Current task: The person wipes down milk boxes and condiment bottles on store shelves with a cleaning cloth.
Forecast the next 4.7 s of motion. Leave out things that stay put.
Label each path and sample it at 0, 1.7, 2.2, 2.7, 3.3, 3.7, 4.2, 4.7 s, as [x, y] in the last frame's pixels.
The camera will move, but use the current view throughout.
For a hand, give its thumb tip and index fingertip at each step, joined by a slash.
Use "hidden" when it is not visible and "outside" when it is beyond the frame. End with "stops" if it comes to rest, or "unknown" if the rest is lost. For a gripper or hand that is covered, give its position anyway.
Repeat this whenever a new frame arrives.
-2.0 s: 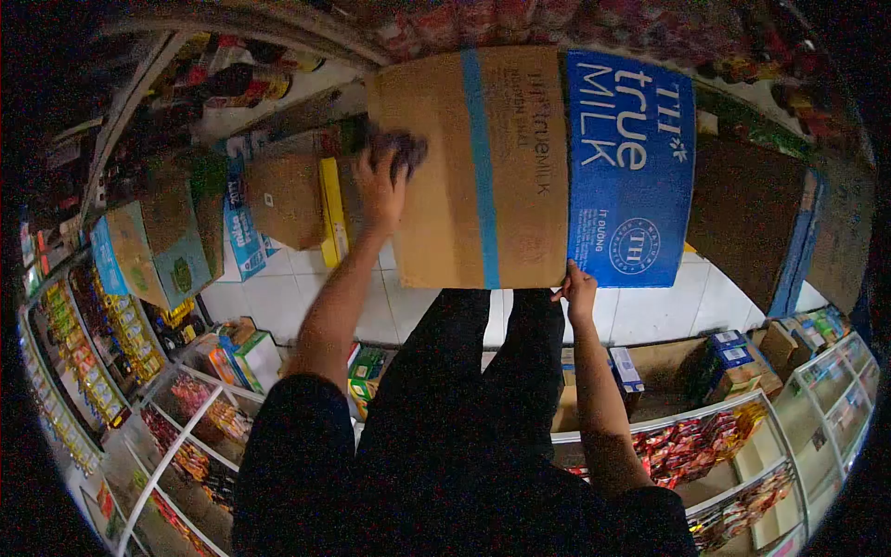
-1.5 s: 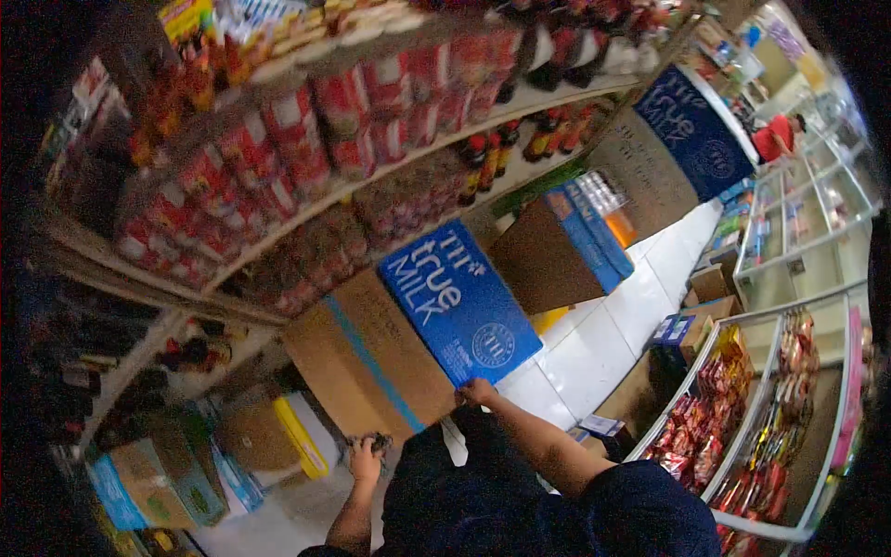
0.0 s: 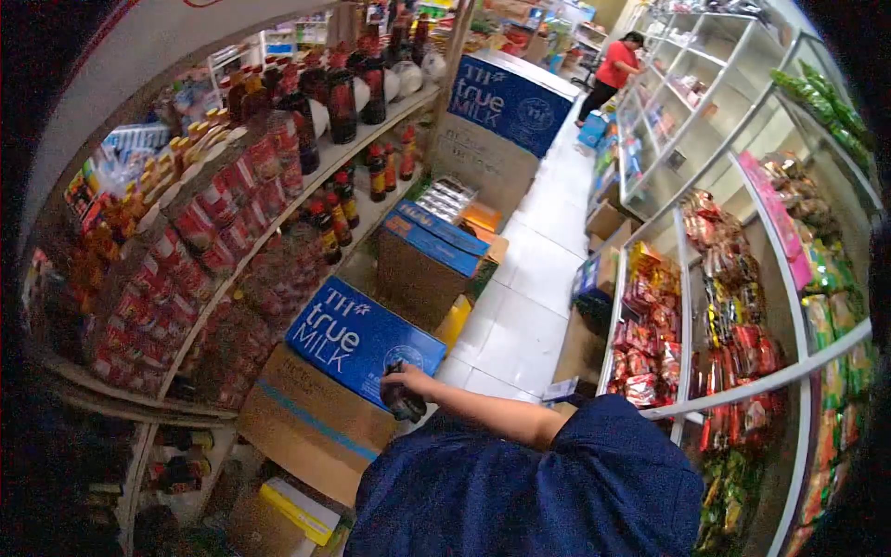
dark patterned cleaning cloth: [404, 398] hidden hidden [396, 325] [396, 335] [386, 381] [361, 335] [335, 296]

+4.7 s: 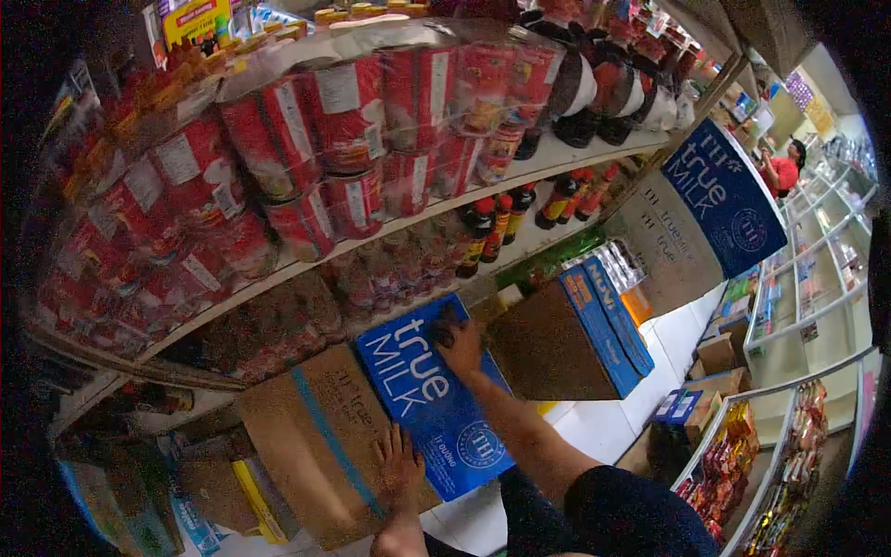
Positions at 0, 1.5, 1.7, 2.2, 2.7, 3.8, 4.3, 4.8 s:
dark patterned cleaning cloth: [448, 327] [468, 324] [455, 384] [515, 427] [557, 463] [622, 377] [615, 376] [659, 321]
left hand: [418, 451]/[403, 427] [418, 450]/[404, 428] [418, 450]/[403, 427] [423, 451]/[406, 428] [474, 463]/[459, 447] [633, 382]/[607, 362] [628, 379]/[593, 367] [663, 331]/[649, 317]
right hand: [431, 351]/[439, 329] [447, 346]/[457, 328] [452, 399]/[458, 381] [508, 449]/[520, 432] [555, 465]/[547, 451] unknown

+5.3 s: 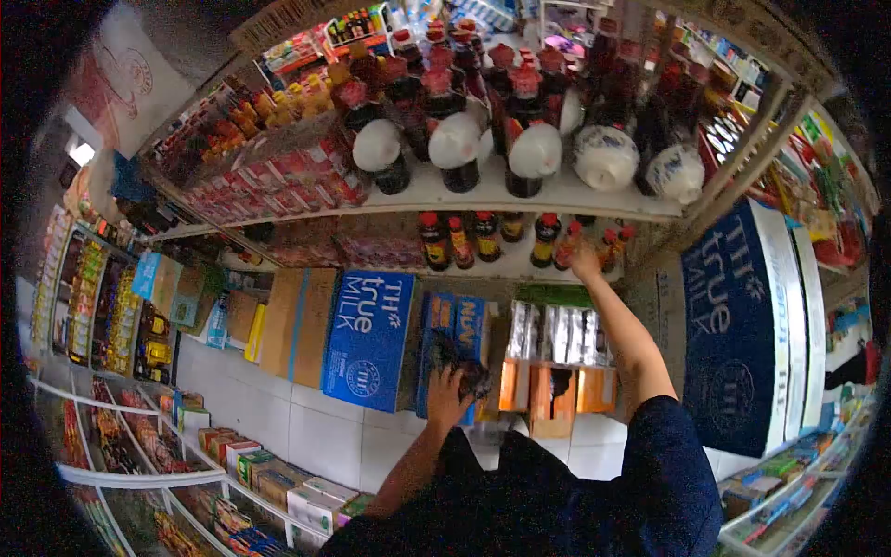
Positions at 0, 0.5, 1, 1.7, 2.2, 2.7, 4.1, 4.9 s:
dark patterned cleaning cloth: [466, 376] [466, 375] [466, 376] [444, 414] [572, 410] [521, 466] [439, 426] [484, 405]
red-capped sauce bottle with red label: [567, 246] [569, 256] [570, 280] [558, 437] [539, 462] [538, 479] [495, 445] [521, 406]
left hand: [471, 394]/[459, 368] [471, 394]/[459, 368] [472, 393]/[460, 365] [445, 398]/[429, 395] [538, 442]/[530, 429] [518, 461]/[529, 456] [465, 381]/[495, 382] [480, 357]/[526, 356]
right hand: [567, 253]/[572, 240] [566, 254]/[572, 246] [563, 288]/[572, 267] [569, 411]/[561, 411] [527, 457]/[536, 441] [537, 459]/[541, 443] [528, 466]/[470, 460] [503, 453]/[524, 433]

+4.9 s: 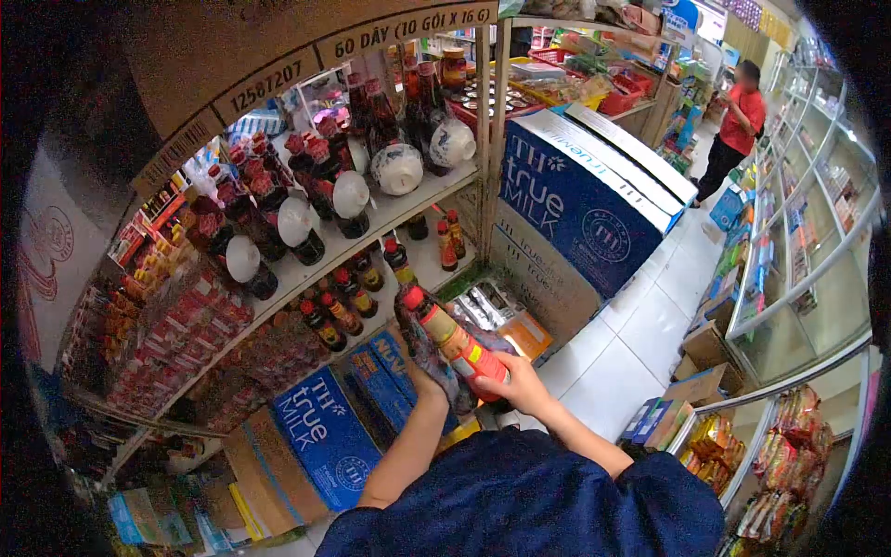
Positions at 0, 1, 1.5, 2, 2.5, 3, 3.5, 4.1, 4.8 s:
dark patterned cleaning cloth: [429, 355] [432, 399] [441, 392] [512, 392] [554, 393] [551, 386] [496, 398] [533, 380] [492, 362]
red-capped sauce bottle with red label: [457, 344] [454, 372] [440, 344] [528, 313] [625, 321] [641, 391] [592, 372] [561, 335] [450, 312]
left hand: [397, 321]/[426, 304] [419, 393]/[418, 314] [423, 313]/[409, 301] [550, 383]/[536, 312] [608, 381]/[596, 325] [546, 367]/[576, 341] [481, 324]/[529, 353] [546, 373]/[524, 314] [467, 332]/[482, 323]
right hand: [475, 381]/[479, 364] [500, 388]/[451, 377] [457, 391]/[471, 354] [548, 387]/[541, 340] [641, 339]/[657, 292] [654, 424]/[651, 401] [668, 369]/[641, 359] [563, 321]/[555, 311] [520, 349]/[523, 333]

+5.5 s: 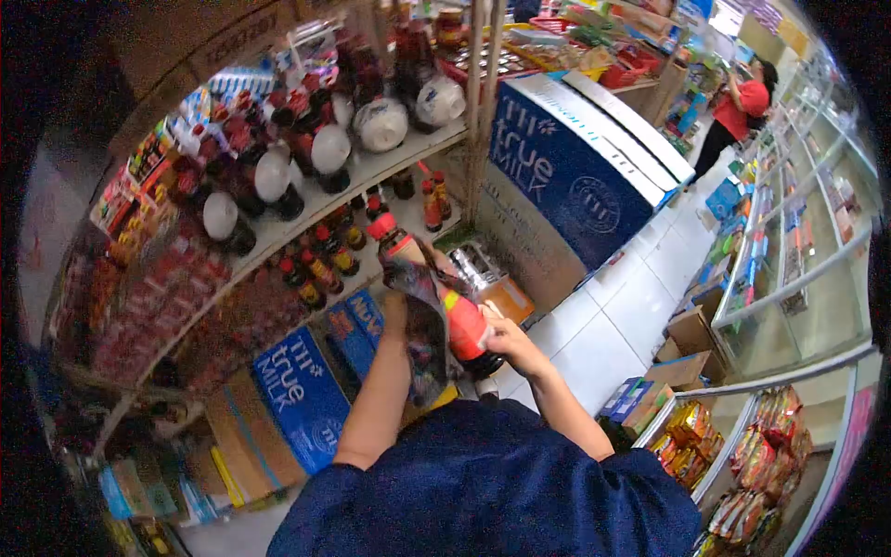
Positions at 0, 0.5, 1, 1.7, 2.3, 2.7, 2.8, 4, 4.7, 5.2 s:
dark patterned cleaning cloth: [422, 323] [391, 276] [401, 289] [382, 259] [464, 299] [453, 325] [450, 312] [393, 340] stops
red-capped sauce bottle with red label: [439, 297] [478, 291] [465, 326] [454, 305] [440, 284] [466, 294] [469, 289] [412, 227] [405, 216] [405, 216]
left hand: [403, 263]/[424, 252] [368, 249]/[355, 237] [392, 264]/[412, 252] [350, 226]/[367, 220] [441, 281]/[450, 276] [474, 327]/[459, 292] [476, 328]/[458, 291] [388, 337]/[363, 324] stops
right hand: [481, 346]/[464, 327] [511, 341]/[492, 322] [511, 352]/[489, 342] [487, 353]/[479, 327] [449, 338]/[455, 317] [460, 286]/[464, 274] [457, 291]/[462, 279] [410, 216]/[410, 206] [417, 197]/[412, 178] [438, 211]/[435, 201]

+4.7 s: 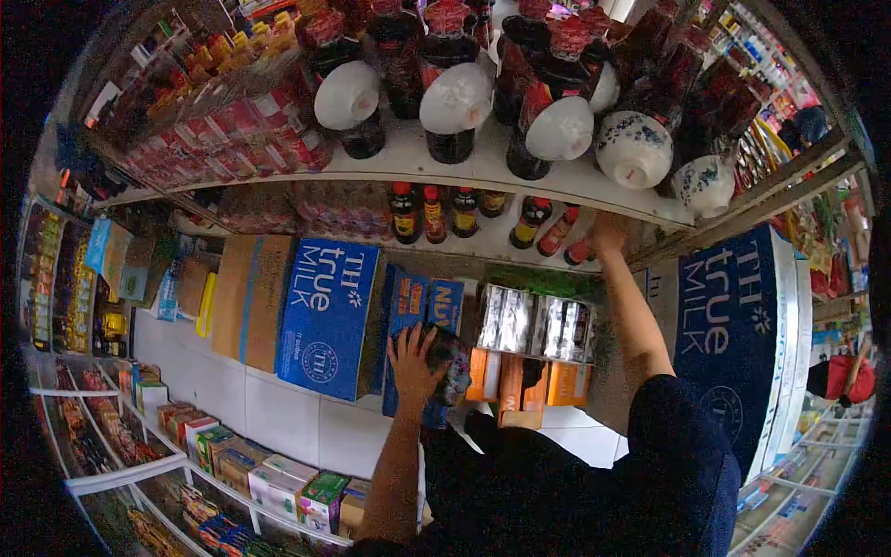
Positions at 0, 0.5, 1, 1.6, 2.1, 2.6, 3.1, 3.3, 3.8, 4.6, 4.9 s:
dark patterned cleaning cloth: [448, 366] [450, 368] [442, 382] [462, 444] [524, 491] [602, 501] [563, 486] [557, 520] [581, 518] [551, 511] [493, 474]
red-capped sauce bottle with red label: [583, 246] [583, 264] [563, 405] [490, 529] [511, 488] [519, 466] [529, 495] [514, 520] [513, 516] [537, 489] [525, 442]
left hand: [449, 361]/[433, 329] [448, 360]/[434, 331] [426, 370]/[419, 343] [473, 448]/[491, 415] [502, 500]/[524, 452] [515, 450]/[531, 430] [533, 463]/[546, 471] [538, 490]/[547, 492] [521, 494]/[529, 487] [518, 456]/[543, 448] [505, 418]/[532, 420]
right hand: [586, 226]/[596, 204] [594, 265]/[600, 251] [583, 397]/[604, 367] [494, 501]/[528, 477] [521, 501]/[543, 462] [641, 503]/[656, 484] [527, 519]/[559, 483] [537, 518]/[573, 485] [622, 467]/[603, 440] [597, 513]/[607, 456] [533, 455]/[575, 426]

